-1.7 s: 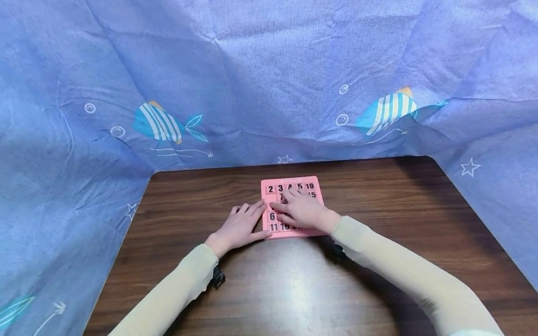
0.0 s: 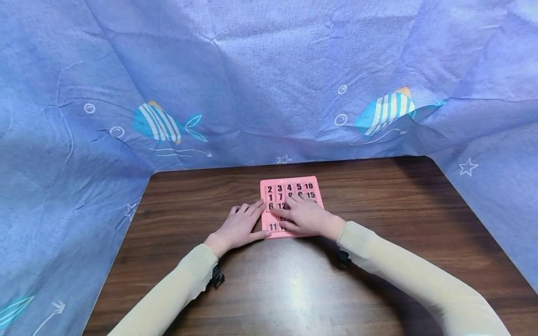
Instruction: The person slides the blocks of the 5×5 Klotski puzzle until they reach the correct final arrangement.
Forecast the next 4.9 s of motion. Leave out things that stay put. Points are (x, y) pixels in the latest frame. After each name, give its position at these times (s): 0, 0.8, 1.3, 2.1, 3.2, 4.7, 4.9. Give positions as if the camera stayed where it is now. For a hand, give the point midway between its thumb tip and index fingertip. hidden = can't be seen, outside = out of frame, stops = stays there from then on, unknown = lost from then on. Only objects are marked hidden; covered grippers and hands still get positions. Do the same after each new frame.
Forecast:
right hand: (275, 219) (279, 225) (285, 234) (298, 234) (311, 234) (319, 223) (319, 222)

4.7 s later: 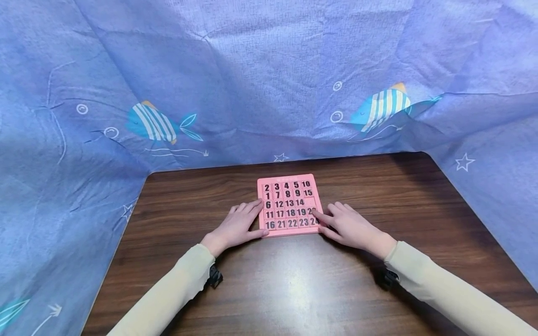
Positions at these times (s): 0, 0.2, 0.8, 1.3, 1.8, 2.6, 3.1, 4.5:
right hand: (316, 222) (316, 220) (307, 192) (310, 203) (299, 192) (286, 192) (299, 192) (271, 195)

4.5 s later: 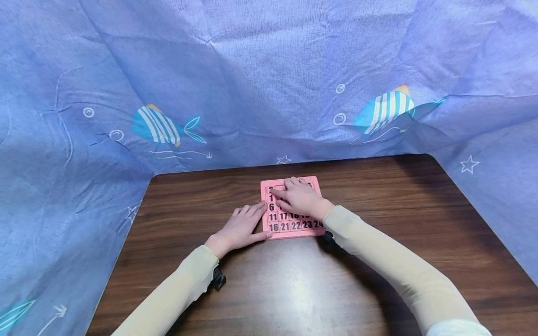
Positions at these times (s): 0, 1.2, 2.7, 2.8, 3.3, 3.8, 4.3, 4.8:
pink tile number 16: (274, 228) (274, 228) (274, 228) (274, 228) (274, 228) (273, 217) stops
pink tile number 21: (285, 227) (285, 227) (285, 227) (285, 227) (285, 227) (285, 227) (285, 227) (274, 227)
right hand: (274, 197) (275, 201) (277, 222) (277, 219) (279, 236) (278, 225) (290, 236) (285, 238)

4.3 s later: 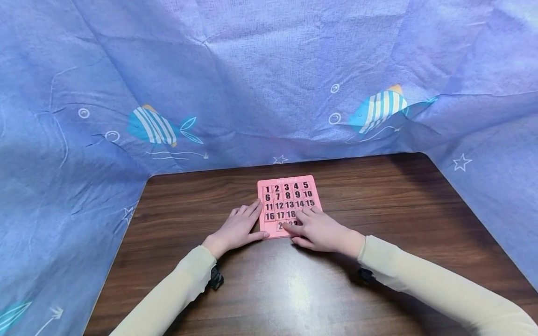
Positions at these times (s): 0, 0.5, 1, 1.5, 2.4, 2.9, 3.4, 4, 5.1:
pink tile number 21: (282, 226) (271, 226) stops
pink tile number 22: (293, 224) (292, 225) (291, 225) (281, 225) stops
pink tile number 23: (304, 223) (304, 223) (304, 223) (300, 224) (293, 224) stops
right hand: (287, 235) (281, 237) (297, 236) (290, 236) (298, 234) (320, 230) (308, 233) (316, 221) (316, 225)

